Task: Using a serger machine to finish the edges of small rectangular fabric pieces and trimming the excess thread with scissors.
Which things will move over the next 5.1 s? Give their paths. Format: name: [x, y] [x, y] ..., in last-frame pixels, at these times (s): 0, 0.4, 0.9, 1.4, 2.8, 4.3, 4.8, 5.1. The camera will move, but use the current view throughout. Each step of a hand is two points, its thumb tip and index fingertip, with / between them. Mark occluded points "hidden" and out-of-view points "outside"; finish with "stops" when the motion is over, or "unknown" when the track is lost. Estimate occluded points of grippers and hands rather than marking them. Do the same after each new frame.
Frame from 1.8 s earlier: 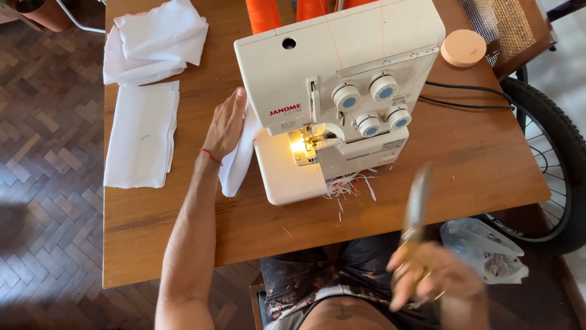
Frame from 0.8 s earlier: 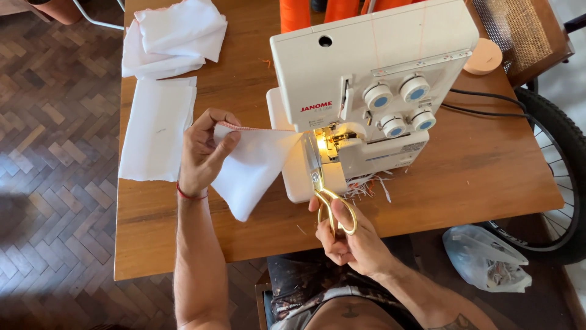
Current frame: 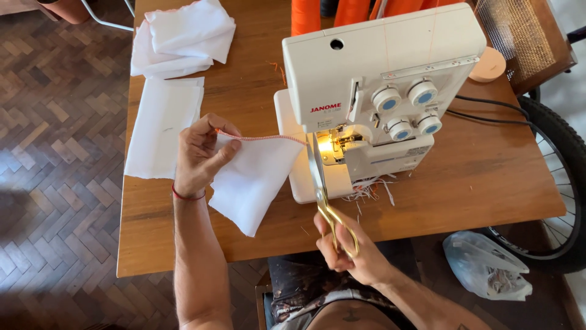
gold-handled scissors: [322, 197] [329, 249] [312, 219] [304, 209] [395, 249] [486, 138] [513, 149] [513, 149]
white fabric piece with orange stitching: [255, 178] [273, 196] [279, 193] [280, 195] [271, 196] [187, 238] [246, 314] [275, 266]
left hand: [237, 141]/[235, 138] [276, 149]/[281, 151] [285, 137]/[287, 136] [294, 141]/[297, 141] [281, 71]/[275, 57] [186, 188]/[172, 185] [255, 293]/[256, 290] [285, 214]/[286, 210]
right hand: [339, 227]/[318, 235] [357, 298]/[336, 283] [340, 242]/[326, 258] [332, 238]/[320, 253] [422, 297]/[375, 271] [479, 163]/[493, 148] [379, 267]/[376, 192] [301, 304]/[302, 300]

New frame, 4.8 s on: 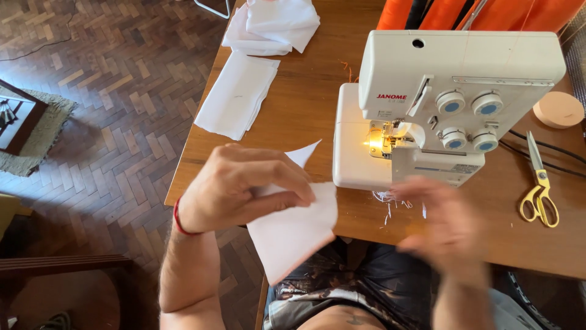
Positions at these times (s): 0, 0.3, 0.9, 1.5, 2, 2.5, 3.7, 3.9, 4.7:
white fabric piece with orange stitching: [291, 223] [310, 217] [347, 212] [353, 202] [354, 203] [355, 201] [363, 210] stops
left hand: [307, 202]/[309, 199] [339, 163]/[340, 162] [381, 160]/[371, 163] [374, 140]/[372, 134] [371, 89]/[367, 89] [366, 78]/[355, 89] [378, 180]/[385, 158] [378, 179]/[386, 157] [384, 179]/[386, 159]
right hand: [403, 247]/[419, 181] [321, 260]/[322, 259] [348, 246]/[369, 261] [373, 196]/[383, 173] [370, 195]/[382, 169] [370, 195]/[382, 168] [321, 90]/[329, 60] [379, 92]/[370, 79] [388, 94]/[389, 82]

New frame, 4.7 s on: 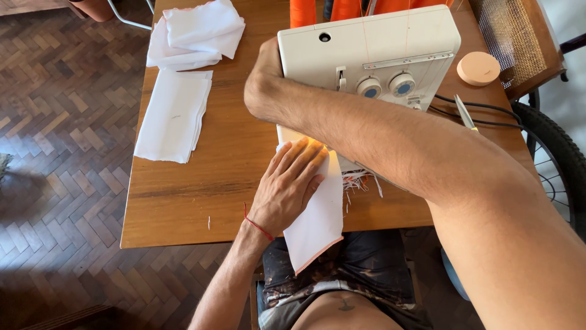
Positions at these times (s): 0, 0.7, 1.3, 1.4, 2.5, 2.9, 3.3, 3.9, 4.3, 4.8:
white fabric piece with orange stitching: [314, 209] [311, 222] [314, 210] [313, 209] [312, 207] [312, 207] [313, 204] [311, 195] [309, 187] [308, 184]
left hand: [326, 175]/[325, 154] [319, 181]/[313, 164] [334, 173]/[326, 150] [334, 172]/[326, 147] [333, 167]/[323, 140] [334, 165]/[322, 138] [334, 162]/[320, 136] [330, 155]/[314, 128] [331, 153]/[318, 123] [335, 158]/[326, 110]
right hand: [314, 89]/[313, 76] [248, 160]/[275, 150] [328, 233]/[326, 232] [329, 239]/[326, 238] [335, 243]/[336, 256] [335, 239]/[332, 247] [337, 236]/[334, 243] [337, 229]/[333, 237] [333, 227]/[329, 232] [338, 222]/[334, 228]

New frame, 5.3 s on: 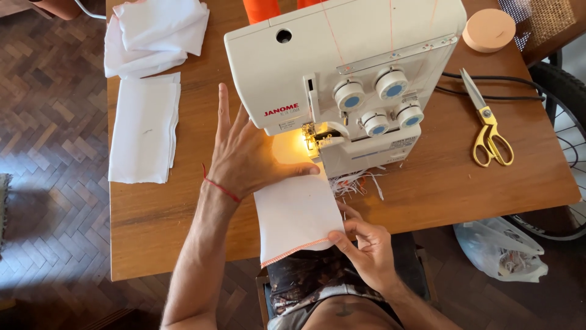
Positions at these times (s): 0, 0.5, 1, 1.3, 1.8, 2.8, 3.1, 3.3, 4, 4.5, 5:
white fabric piece with orange stitching: [297, 197] [299, 198] [297, 200] [296, 197] [294, 188] [290, 178] [289, 177] [291, 178] [292, 181] [296, 185] [298, 189]
left hand: [320, 173]/[300, 96] [310, 164]/[303, 121] [313, 187]/[296, 131] [312, 179]/[311, 117] [309, 168]/[312, 116] [303, 149]/[294, 87] [301, 142]/[292, 85] [300, 134]/[294, 85] [293, 163]/[302, 116] [288, 145]/[290, 129] [306, 175]/[303, 132]
right hand: [332, 234]/[331, 238] [328, 245]/[326, 237] [328, 247]/[325, 245] [328, 243]/[320, 230] [328, 234]/[317, 221] [323, 221]/[317, 214] [318, 217]/[317, 209] [324, 214]/[319, 206] [333, 220]/[329, 225] [325, 224]/[332, 217] [323, 228]/[320, 222]

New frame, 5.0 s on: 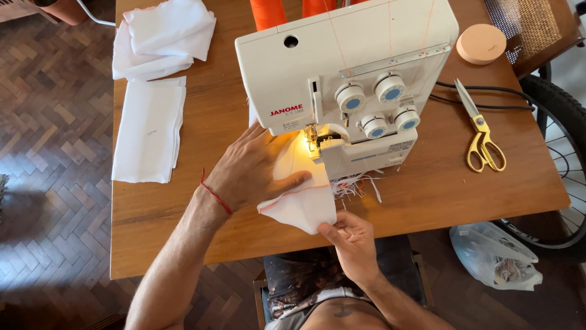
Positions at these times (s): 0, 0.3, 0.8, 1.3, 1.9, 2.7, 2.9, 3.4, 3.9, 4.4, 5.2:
white fabric piece with orange stitching: [299, 188] [302, 191] [300, 183] [297, 179] [295, 175] [293, 171] [296, 181] [294, 181] [301, 189] [302, 181] [300, 183]
left hand: [308, 174]/[305, 132] [313, 181]/[306, 131] [310, 176]/[306, 115] [307, 165]/[306, 117] [304, 156]/[306, 117] [287, 150]/[287, 106] [294, 176]/[288, 157] [274, 162]/[276, 153] [315, 172]/[299, 134] [316, 179]/[302, 131] [317, 164]/[310, 113]
right hand: [322, 227]/[320, 222] [323, 227]/[321, 221] [324, 222]/[344, 224] [322, 230]/[325, 219] [332, 224]/[317, 198] [335, 220]/[322, 192] [314, 222]/[325, 200] [333, 223]/[348, 200] [319, 232]/[325, 220] [327, 232]/[327, 225] [324, 223]/[331, 208]

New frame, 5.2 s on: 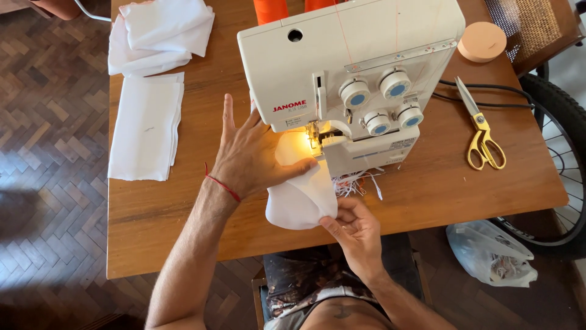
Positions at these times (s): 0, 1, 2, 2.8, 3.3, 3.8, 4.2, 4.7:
white fabric piece with orange stitching: [300, 182] [297, 172] [288, 167] [305, 183] [303, 179] [303, 182] [302, 176] [299, 174]
left hand: [317, 162]/[310, 110] [309, 149]/[298, 101] [276, 199]/[287, 188] [313, 173]/[302, 149] [318, 178]/[302, 124] [320, 178]/[300, 130] [320, 173]/[314, 116] [317, 167]/[309, 99]
right hand: [324, 221]/[331, 207] [327, 207]/[359, 209] [311, 228]/[336, 213] [326, 224]/[319, 225] [329, 227]/[327, 231] [331, 225]/[330, 226] [332, 218]/[345, 211] [330, 211]/[330, 201]

